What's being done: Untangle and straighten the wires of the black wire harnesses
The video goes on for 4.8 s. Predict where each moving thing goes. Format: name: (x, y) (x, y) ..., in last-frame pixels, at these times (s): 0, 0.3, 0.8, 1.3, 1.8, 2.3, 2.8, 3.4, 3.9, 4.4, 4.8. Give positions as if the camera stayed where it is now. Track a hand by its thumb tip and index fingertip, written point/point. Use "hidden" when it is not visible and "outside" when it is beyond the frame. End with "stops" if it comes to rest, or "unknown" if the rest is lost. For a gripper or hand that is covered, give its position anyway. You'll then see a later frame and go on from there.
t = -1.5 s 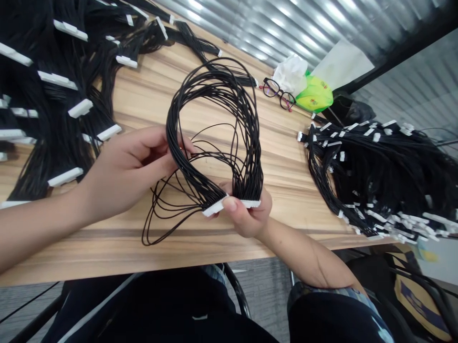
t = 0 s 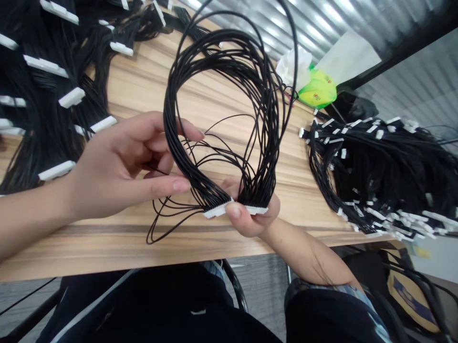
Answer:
black wire harness with white connectors: (223, 129) (226, 120) (224, 122) (218, 142) (222, 143) (216, 145) (226, 140) (219, 144) (181, 173) (177, 174) (171, 175)
left hand: (198, 181)/(199, 137) (197, 186)/(201, 143) (189, 178)/(184, 100) (159, 188)/(171, 179) (160, 190)/(187, 176) (178, 178)/(189, 176) (171, 245)/(133, 231) (177, 134)/(182, 138) (188, 123)/(181, 147) (193, 148)/(195, 152) (192, 160)/(197, 164)
right hand: (221, 208)/(217, 213) (218, 213)/(216, 215) (218, 207)/(218, 213) (223, 193)/(209, 207) (223, 192)/(209, 210) (219, 199)/(208, 212) (232, 180)/(219, 195) (226, 196)/(211, 210) (201, 214)/(200, 229) (199, 217)/(200, 233) (192, 219)/(198, 237)

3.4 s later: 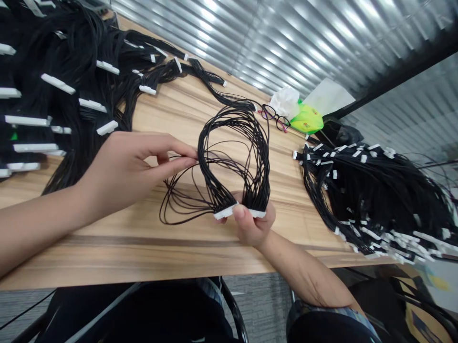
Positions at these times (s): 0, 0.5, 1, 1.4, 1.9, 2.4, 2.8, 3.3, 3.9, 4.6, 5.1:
black wire harness with white connectors: (225, 167) (193, 190) (190, 191) (185, 192) (187, 189) (226, 169) (226, 167) (222, 170) (218, 172) (231, 165) (203, 181)
left hand: (192, 158)/(195, 161) (202, 151)/(193, 168) (204, 170)/(204, 172) (204, 180)/(206, 182) (205, 183)/(212, 184) (194, 165)/(186, 158) (194, 193)/(207, 197) (203, 194)/(201, 196) (187, 185)/(194, 201) (185, 164)/(188, 166) (194, 156)/(198, 158)
right hand: (230, 211)/(217, 223) (209, 226)/(206, 241) (208, 228)/(206, 245) (202, 230)/(205, 248) (206, 237)/(205, 246) (239, 198)/(220, 216) (232, 202)/(222, 214) (223, 202)/(214, 218) (218, 198)/(212, 219) (243, 188)/(226, 205) (213, 217)/(210, 236)

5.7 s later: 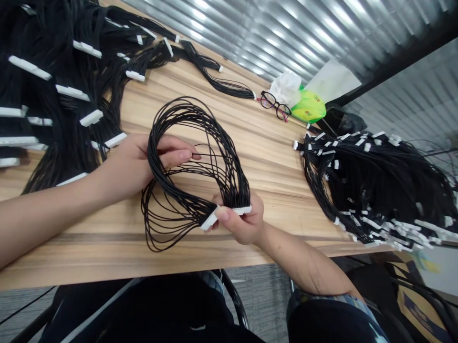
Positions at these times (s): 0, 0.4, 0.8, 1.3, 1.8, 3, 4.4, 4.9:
black wire harness with white connectors: (198, 173) (182, 175) (171, 180) (183, 176) (219, 155) (212, 163) (199, 174) (224, 159)
left hand: (200, 153)/(196, 154) (194, 161)/(198, 157) (197, 174)/(197, 176) (201, 163)/(195, 165) unknown
right hand: (211, 212)/(208, 233) (201, 212)/(202, 233) (194, 218)/(199, 238) (208, 209)/(204, 227) (229, 196)/(212, 213) (210, 195)/(206, 213) (210, 209)/(209, 231) (235, 188)/(219, 207)

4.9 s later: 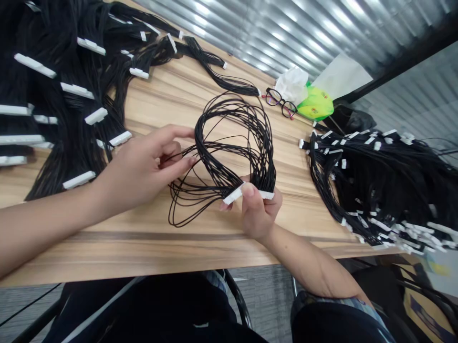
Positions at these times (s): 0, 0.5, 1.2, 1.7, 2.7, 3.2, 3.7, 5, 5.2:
black wire harness with white connectors: (229, 157) (223, 157) (218, 158) (219, 155) (232, 149) (242, 152) (238, 158) (222, 155) (222, 159)
left hand: (190, 155)/(194, 138) (195, 181)/(218, 188) (195, 181)/(199, 183) (200, 197)/(181, 200) (165, 146)/(169, 145) (156, 126)/(158, 132) (187, 185)/(201, 185) (156, 140)/(152, 152) (159, 141)/(153, 145)
right hand: (241, 187)/(223, 206) (233, 189)/(215, 207) (217, 189)/(207, 210) (220, 186)/(209, 207) (250, 180)/(233, 197) (244, 198)/(229, 207) (235, 200)/(221, 210) (235, 198)/(221, 211) (234, 203)/(224, 212)

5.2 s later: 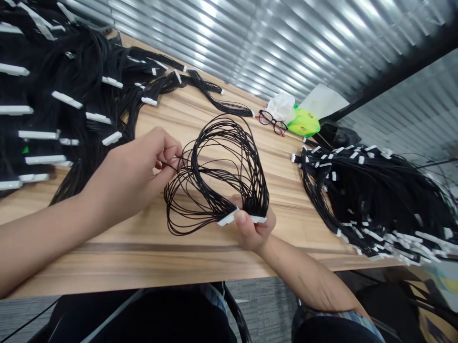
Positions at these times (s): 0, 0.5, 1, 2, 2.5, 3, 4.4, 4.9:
black wire harness with white connectors: (222, 174) (212, 182) (211, 184) (224, 175) (219, 176) (220, 173) (221, 179) (217, 181)
left hand: (168, 159)/(163, 164) (200, 168)/(181, 158) (205, 175)/(191, 162) (196, 192)/(206, 192) (192, 195)/(212, 201) (197, 234)/(176, 227) (176, 155)/(169, 168) (181, 160)/(171, 161)
right hand: (233, 214)/(223, 222) (220, 215)/(213, 232) (219, 216)/(215, 235) (231, 201)/(219, 217) (225, 205)/(216, 219) (230, 196)/(219, 214) (231, 210)/(226, 222) (227, 210)/(218, 227)

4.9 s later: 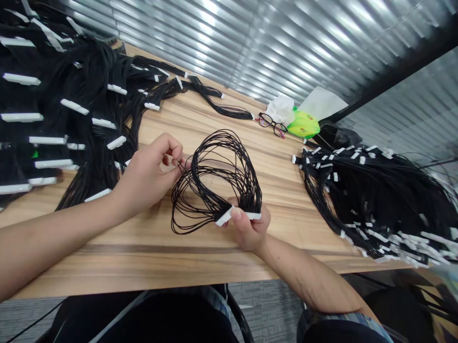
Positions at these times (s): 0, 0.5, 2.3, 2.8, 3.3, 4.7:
black wire harness with white connectors: (219, 182) (230, 179) (229, 172) (222, 178) (220, 180) (214, 195)
left hand: (183, 162)/(173, 163) (181, 191)/(191, 176) (191, 175)/(194, 162) (199, 198)/(205, 199) (203, 197)/(205, 203) (183, 161)/(182, 166)
right hand: (229, 211)/(220, 228) (247, 204)/(232, 214) (237, 202)/(228, 217) (226, 204)/(218, 221) (222, 206)/(216, 223) (223, 232)/(226, 247)

